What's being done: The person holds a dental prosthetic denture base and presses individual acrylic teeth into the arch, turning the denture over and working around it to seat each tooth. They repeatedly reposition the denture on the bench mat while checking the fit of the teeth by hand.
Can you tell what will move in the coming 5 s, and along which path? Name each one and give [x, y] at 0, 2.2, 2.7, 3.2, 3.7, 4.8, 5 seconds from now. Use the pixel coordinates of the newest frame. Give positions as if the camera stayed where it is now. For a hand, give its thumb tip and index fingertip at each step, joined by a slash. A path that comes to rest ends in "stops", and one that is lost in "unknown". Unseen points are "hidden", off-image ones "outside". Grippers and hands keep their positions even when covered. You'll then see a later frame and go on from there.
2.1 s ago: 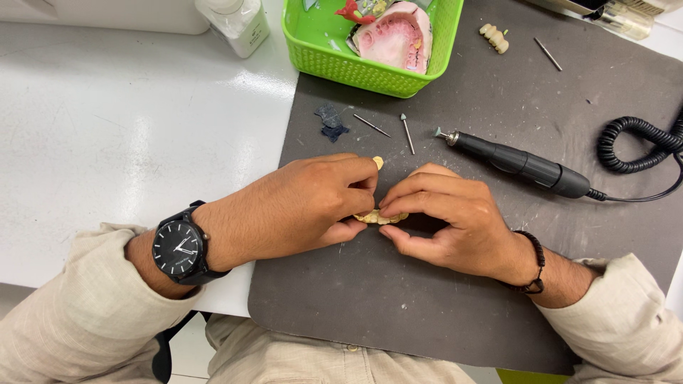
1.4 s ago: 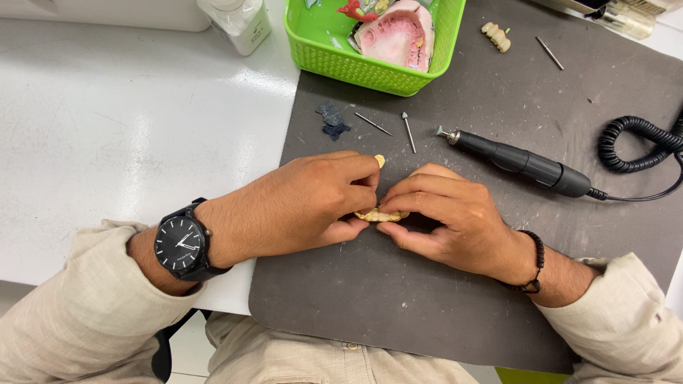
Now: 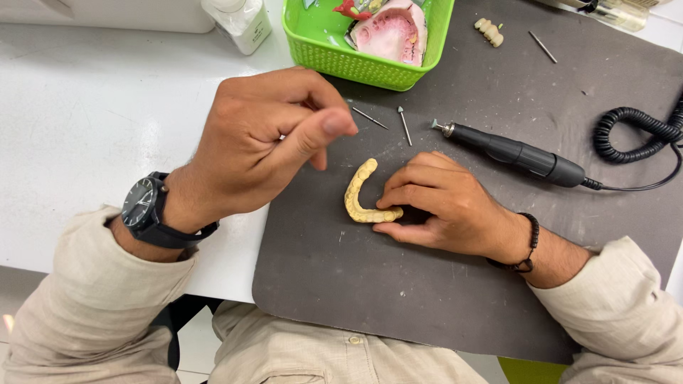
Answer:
yellow horseshoe-shaped dental arch model: [355, 205] [348, 263] [348, 263] [348, 263] [365, 219] [372, 220] [378, 217]
left hand: [347, 124]/[335, 149] outside outside [331, 271]/[288, 278] [358, 255]/[368, 223] [364, 235]/[385, 215] [365, 230]/[392, 219]

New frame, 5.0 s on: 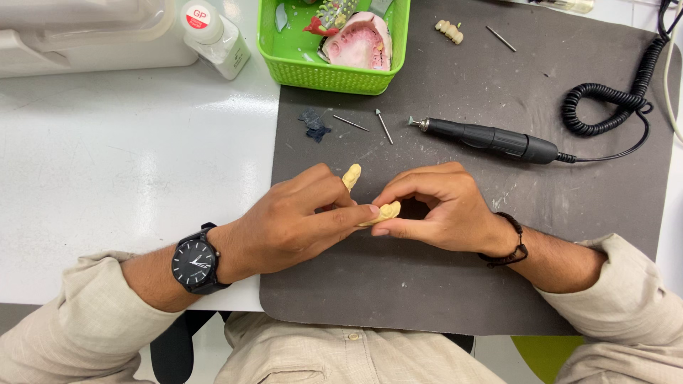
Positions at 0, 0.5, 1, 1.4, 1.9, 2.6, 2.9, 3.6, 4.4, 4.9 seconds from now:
yellow horseshoe-shaped dental arch model: [368, 213] [362, 208] [366, 240] [360, 199] [365, 181] [367, 196] [364, 187] [366, 212] [384, 179] [367, 201]
left hand: [357, 227]/[379, 212] [364, 232]/[376, 178] [356, 239]/[385, 209] [353, 226]/[374, 159] [338, 197]/[359, 130] [346, 204]/[378, 162] [344, 196]/[362, 150] [364, 232]/[370, 202] [360, 208]/[362, 152] [311, 185]/[296, 161]
right hand: [378, 233]/[379, 202] [387, 226]/[385, 211] [377, 229]/[383, 215] [373, 232]/[387, 206] [384, 214]/[398, 193] [388, 219]/[386, 191] [383, 212]/[383, 180] [373, 214]/[380, 190] [396, 194]/[374, 159] [375, 222]/[359, 184]

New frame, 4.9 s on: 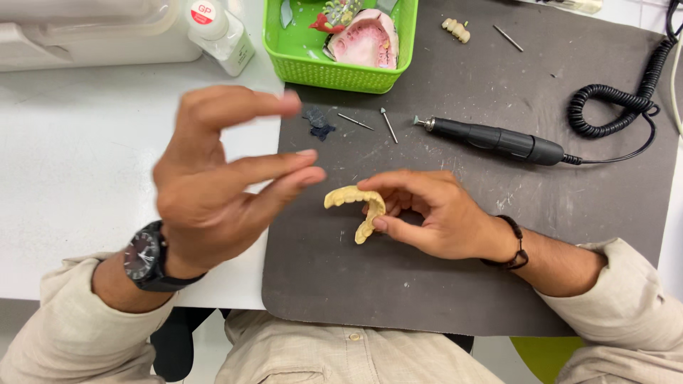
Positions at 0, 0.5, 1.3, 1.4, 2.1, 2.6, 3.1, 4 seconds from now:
left hand: [317, 183]/[302, 158] [296, 298]/[288, 272] [316, 332]/[290, 298] [309, 319]/[308, 285] [322, 356]/[305, 299] outside/[372, 351] [332, 383]/[354, 304] [335, 352]/[367, 300]
right hand: [379, 221]/[363, 182] [397, 182]/[397, 173] [405, 209]/[401, 185] [407, 218]/[397, 184] [413, 230]/[404, 194] [409, 237]/[406, 200] [409, 235]/[406, 200] [403, 214]/[404, 198]

